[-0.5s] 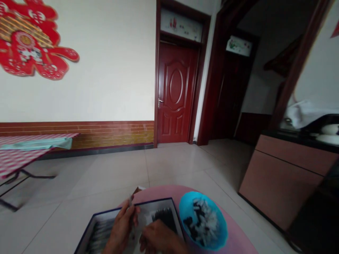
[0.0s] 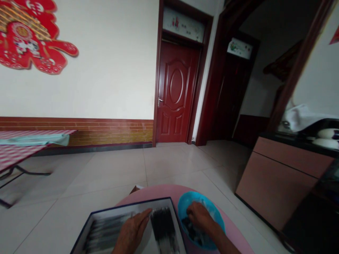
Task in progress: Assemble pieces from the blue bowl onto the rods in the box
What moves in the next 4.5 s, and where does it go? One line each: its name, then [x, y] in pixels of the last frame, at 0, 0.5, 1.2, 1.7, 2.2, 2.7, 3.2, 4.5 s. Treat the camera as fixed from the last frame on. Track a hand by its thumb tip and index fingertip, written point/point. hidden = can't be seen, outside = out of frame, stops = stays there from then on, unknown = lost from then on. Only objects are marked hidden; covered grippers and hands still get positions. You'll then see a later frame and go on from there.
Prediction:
translucent pen cap: hidden hidden hidden hidden [153, 204] [150, 209] [148, 211] [148, 211]
left hand: [147, 219]/[152, 210] [146, 220]/[150, 214] [148, 219]/[150, 213] [147, 221]/[149, 215] [142, 219]/[146, 210] [143, 218]/[149, 211] [146, 216]/[145, 229] [141, 218]/[145, 215]
right hand: [193, 216]/[189, 218] [189, 208]/[187, 210] [187, 207]/[183, 207] [202, 214]/[198, 211] [155, 200]/[154, 200] [152, 206]/[150, 206] [150, 208]/[147, 208] [151, 207]/[151, 204]

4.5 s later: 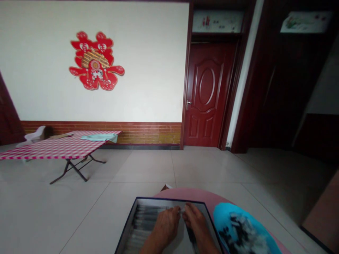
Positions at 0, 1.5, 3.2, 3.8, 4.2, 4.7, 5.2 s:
clear pen barrel: hidden hidden [153, 216] [171, 206] [173, 205] [171, 201] [173, 204]
black pen refill: hidden hidden [187, 227] [185, 220] [183, 216] [184, 196] [183, 198]
left hand: [176, 215]/[179, 214] [149, 203]/[155, 200] [162, 200]/[162, 195] [170, 208]/[171, 209] [169, 206]/[172, 202] [169, 205]/[173, 201] [173, 206]/[178, 204]
right hand: [186, 207]/[185, 204] [163, 234]/[158, 240] [192, 219]/[186, 220] unknown

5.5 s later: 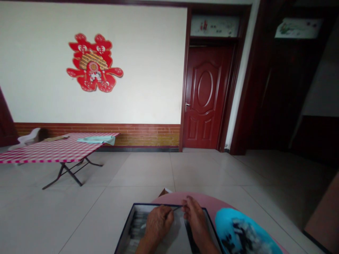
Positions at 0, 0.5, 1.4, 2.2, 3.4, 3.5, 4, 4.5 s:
clear pen barrel: [171, 211] [173, 210] [172, 210] [172, 210] [174, 214] [174, 214] [177, 216] [177, 216]
small black pen piece: hidden hidden hidden [196, 202] [177, 213] [177, 212] [180, 216] [180, 217]
left hand: [170, 212]/[173, 219] [172, 213]/[175, 205] [171, 212]/[174, 206] [174, 214]/[175, 209] [173, 215]/[175, 217] [173, 214]/[176, 215] [175, 216]/[177, 220] [174, 217]/[177, 222]
right hand: [186, 199]/[184, 198] [178, 205]/[176, 209] unknown

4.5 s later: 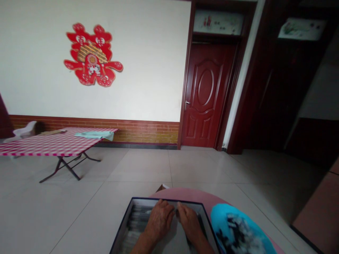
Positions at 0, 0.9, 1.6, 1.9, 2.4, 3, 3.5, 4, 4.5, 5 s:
clear pen barrel: [174, 210] [173, 212] [173, 212] [175, 212] [159, 194] [171, 202] [171, 202] [172, 202] [173, 202] [173, 205]
translucent pen cap: hidden hidden hidden hidden hidden hidden hidden hidden [183, 194] [178, 200]
left hand: [172, 211]/[174, 215] [172, 213]/[174, 217] [172, 214]/[174, 217] [172, 212]/[175, 214] [164, 198]/[164, 193] [168, 206]/[172, 197] [171, 209]/[174, 202] [171, 210]/[174, 207] [168, 208]/[174, 198] [171, 209]/[177, 199]
right hand: [179, 204]/[177, 215] [178, 207]/[178, 218] [176, 205]/[177, 221] [176, 203]/[176, 220] [166, 210]/[164, 227] [215, 212]/[208, 211] [233, 229]/[233, 227] unknown

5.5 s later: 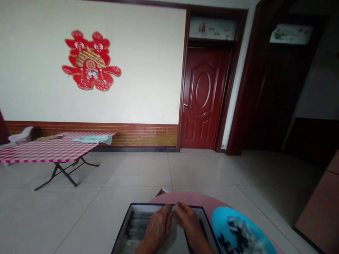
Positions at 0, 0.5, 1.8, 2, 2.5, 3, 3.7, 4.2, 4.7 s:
left hand: [170, 214]/[174, 207] [174, 210]/[170, 223] [170, 218]/[175, 219] [172, 216]/[176, 218] [150, 214]/[151, 218] [148, 217]/[151, 222] [149, 217]/[151, 223] [154, 216]/[154, 222] [174, 244]/[175, 248]
right hand: [176, 206]/[176, 203] [177, 204]/[175, 200] [177, 206]/[174, 209] [178, 205]/[177, 207] [180, 201]/[177, 201] [173, 205]/[170, 205] [239, 222]/[234, 221] outside outside

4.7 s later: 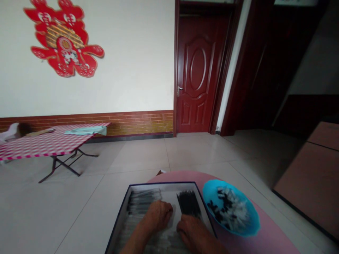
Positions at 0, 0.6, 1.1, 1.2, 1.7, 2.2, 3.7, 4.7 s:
small translucent pen piece: [178, 227] [177, 223] [177, 223] [178, 222] [178, 214] [183, 210] hidden hidden
clear pen barrel: [160, 197] [175, 226] [175, 228] [176, 227] [177, 218] [181, 215] [167, 193] [168, 193]
left hand: [170, 212]/[171, 215] [171, 224]/[177, 230] [171, 227]/[177, 232] [171, 227]/[176, 233] [171, 224]/[178, 230] [180, 222]/[179, 228] [168, 194]/[169, 200] [169, 195]/[171, 191]
right hand: [182, 233]/[178, 238] [185, 234]/[178, 237] [186, 242]/[180, 237] [187, 243]/[181, 238] [183, 221]/[176, 216] [183, 204]/[183, 203] unknown

